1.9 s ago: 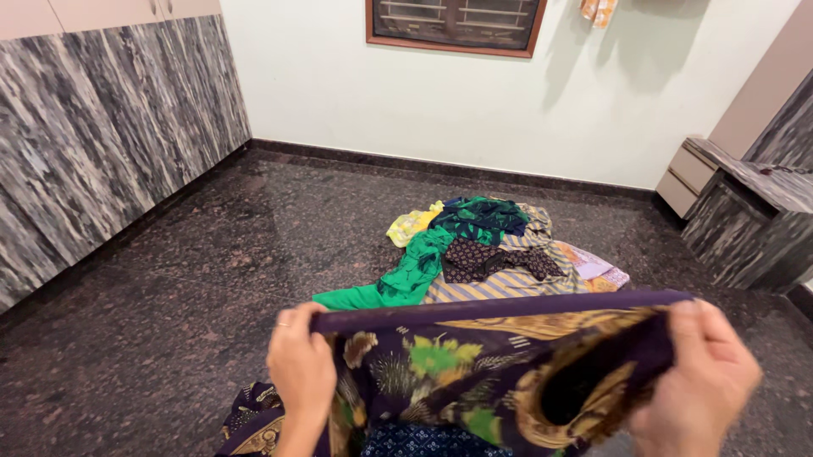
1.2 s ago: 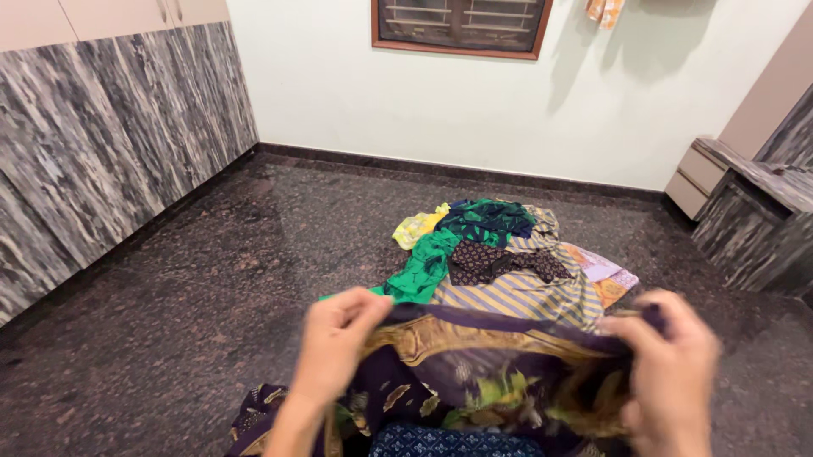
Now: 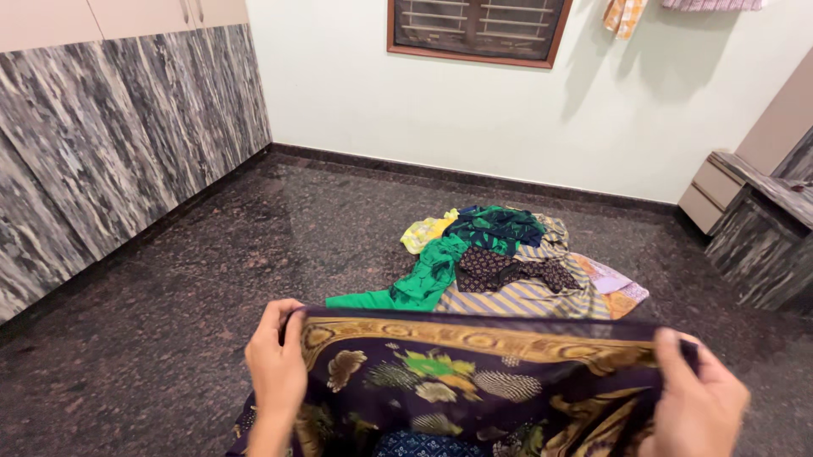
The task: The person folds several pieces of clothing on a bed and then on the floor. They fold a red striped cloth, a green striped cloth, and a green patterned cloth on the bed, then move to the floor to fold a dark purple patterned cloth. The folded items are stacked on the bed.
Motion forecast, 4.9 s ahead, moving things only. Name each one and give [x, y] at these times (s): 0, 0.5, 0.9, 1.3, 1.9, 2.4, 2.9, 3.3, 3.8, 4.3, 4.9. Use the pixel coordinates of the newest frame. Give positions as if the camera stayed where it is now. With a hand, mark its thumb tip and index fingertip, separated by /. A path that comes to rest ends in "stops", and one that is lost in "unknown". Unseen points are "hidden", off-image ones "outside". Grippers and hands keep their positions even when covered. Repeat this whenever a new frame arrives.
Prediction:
dark purple floral saree with gold border: [470, 383] [486, 397] [451, 395] [485, 397] [476, 389] [490, 396] [490, 396] [462, 414] [499, 391] [505, 396] [463, 380]
left hand: [304, 314]/[306, 314] [314, 322]/[318, 328] [428, 318]/[435, 319] [434, 359]/[438, 345] [314, 330]/[316, 323] [332, 344]/[340, 339] [313, 310]/[316, 314] [473, 337]/[471, 341] [428, 359]/[420, 351] [377, 374]/[372, 373] [357, 298]/[362, 311]
right hand: [668, 333]/[661, 336] [735, 334]/[708, 342] [488, 342]/[506, 334] [525, 327]/[517, 328] [689, 317]/[682, 324] [719, 328]/[716, 333] [729, 336]/[718, 360] [478, 358]/[477, 345] [570, 314]/[565, 316] [673, 320]/[668, 327] [592, 313]/[608, 314]

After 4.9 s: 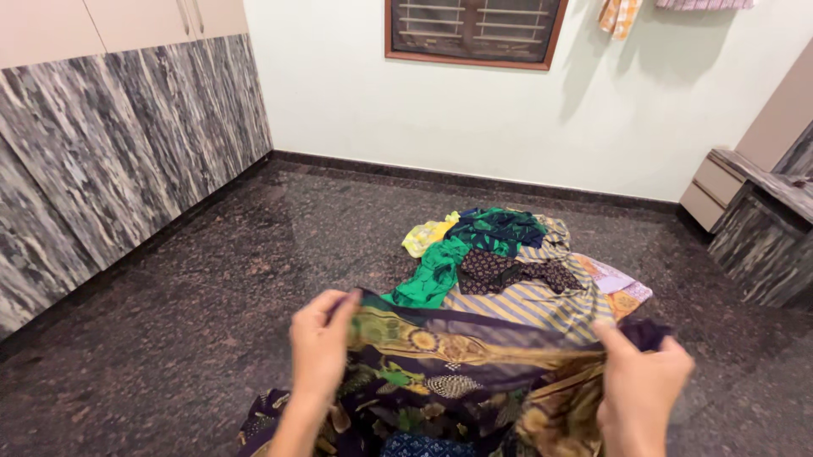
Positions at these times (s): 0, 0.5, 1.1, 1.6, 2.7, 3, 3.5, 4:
dark purple floral saree with gold border: [464, 381] [477, 391] [480, 365] [472, 357] [461, 373] [450, 366] [485, 388] [472, 388]
left hand: [358, 300]/[363, 313] [456, 340]/[462, 308] [310, 323]/[315, 294] [290, 289]/[288, 289] [429, 352]/[426, 318] [352, 320]/[355, 311] [486, 359]/[479, 324] [398, 338]/[391, 335]
right hand: [592, 313]/[609, 314] [495, 329]/[490, 330] [659, 313]/[656, 303] [667, 298]/[643, 305] [479, 339]/[478, 334] [521, 336]/[518, 327] [484, 330]/[484, 347] [549, 320]/[543, 337]

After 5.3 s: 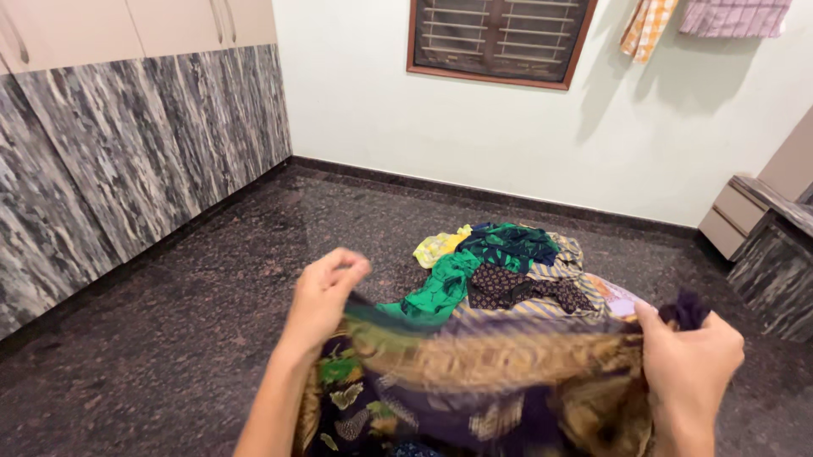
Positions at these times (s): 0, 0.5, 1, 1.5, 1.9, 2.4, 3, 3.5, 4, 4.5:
dark purple floral saree with gold border: [483, 387] [477, 408] [508, 402] [483, 381] [487, 380] [482, 411] [492, 384] [485, 367] [491, 407] [497, 420]
left hand: [362, 268]/[366, 272] [500, 330]/[497, 316] [423, 383]/[407, 380] [315, 269]/[319, 269] [379, 267]/[378, 277] [491, 335]/[498, 316] [321, 298]/[330, 278] [297, 234]/[305, 226] [403, 282]/[401, 283] [500, 337]/[488, 334]
right hand: [632, 313]/[650, 325] [490, 337]/[485, 340] [638, 313]/[635, 334] [693, 336]/[688, 347] [636, 323]/[649, 337] [507, 339]/[501, 338] [693, 332]/[692, 333] [738, 333]/[745, 341] [636, 347]/[666, 358] [520, 342]/[516, 345]

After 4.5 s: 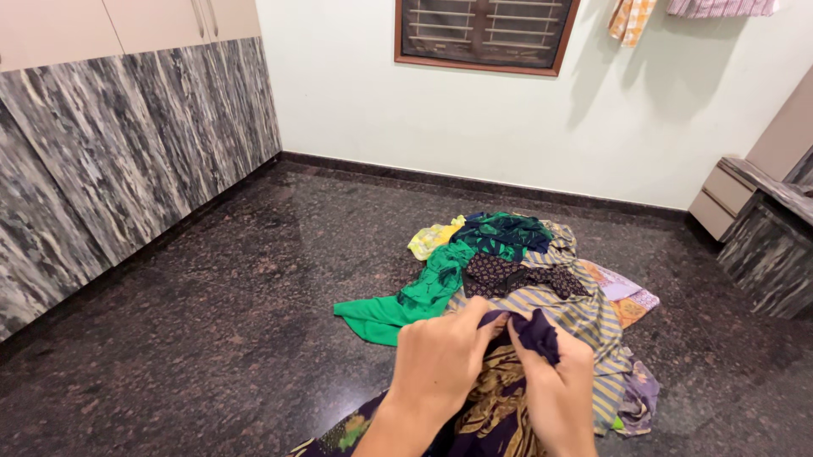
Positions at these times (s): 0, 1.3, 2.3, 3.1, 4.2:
dark purple floral saree with gold border: [493, 406] [491, 398] [491, 376] [491, 389] [498, 389]
left hand: [494, 324]/[483, 322] [395, 324]/[397, 322] [325, 256]/[330, 246] [464, 301]/[467, 306] [353, 316]/[359, 291]
right hand: [515, 329]/[511, 332] [593, 324]/[585, 331] [735, 346]/[738, 352] [549, 353]/[572, 345] [635, 343]/[632, 342]

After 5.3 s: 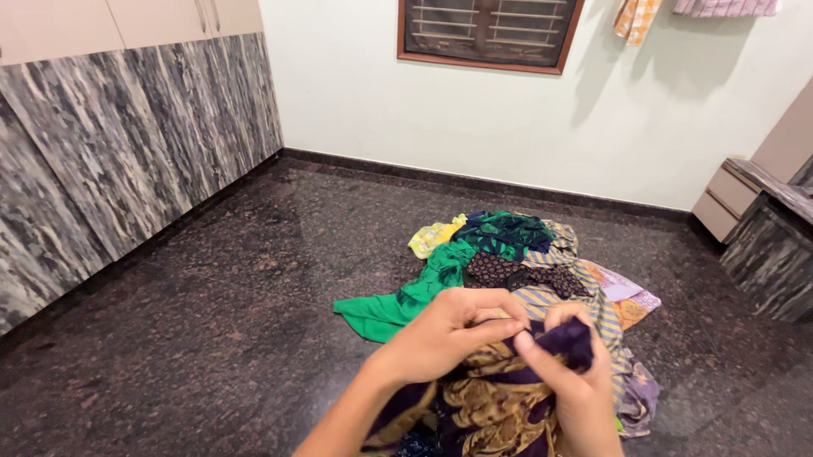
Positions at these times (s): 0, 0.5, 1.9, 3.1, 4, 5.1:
dark purple floral saree with gold border: [489, 400] [491, 394] [525, 387] [570, 363] [568, 364] [568, 416]
left hand: [515, 328]/[525, 329] [458, 349]/[459, 334] [351, 317]/[350, 312] [457, 256]/[449, 268] [499, 244]/[494, 259] [521, 283]/[522, 294]
right hand: [522, 347]/[543, 340] [556, 318]/[553, 326] [726, 338]/[726, 342] [748, 310]/[746, 320] [566, 309]/[567, 292] [645, 298]/[653, 303]

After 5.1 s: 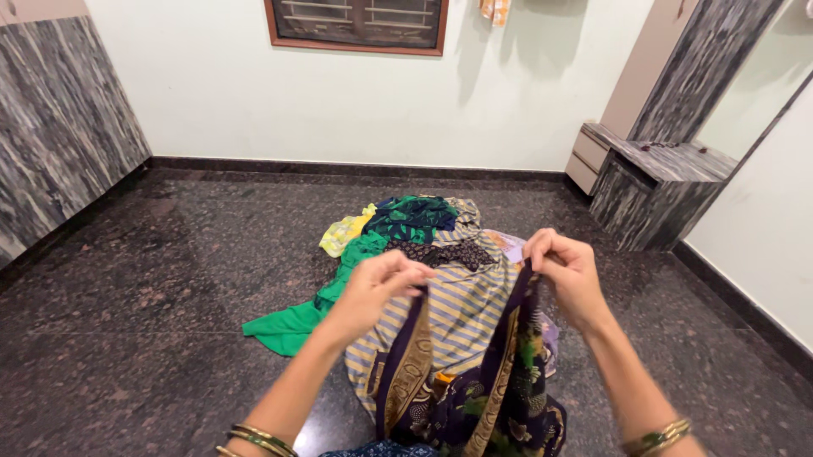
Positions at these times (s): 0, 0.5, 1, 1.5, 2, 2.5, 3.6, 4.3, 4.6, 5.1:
dark purple floral saree with gold border: [476, 394] [479, 398] [479, 402] [467, 405] [471, 408] [473, 405] [450, 262] [380, 375] [376, 403] [378, 395]
left hand: [415, 270]/[419, 280] [473, 291]/[480, 295] [471, 306]/[484, 295] [477, 314]/[478, 305] [477, 306]/[477, 292] [494, 286]/[493, 278] outside [308, 272]/[307, 266] [330, 300]/[331, 295] [330, 298]/[327, 294]
right hand: [531, 261]/[537, 265] [489, 307]/[490, 292] [487, 298]/[506, 283] [499, 306]/[512, 294] [489, 315]/[506, 302] [477, 307]/[488, 314] [587, 207]/[599, 199] [395, 345]/[391, 336] [363, 334]/[360, 322] [378, 330]/[377, 321]

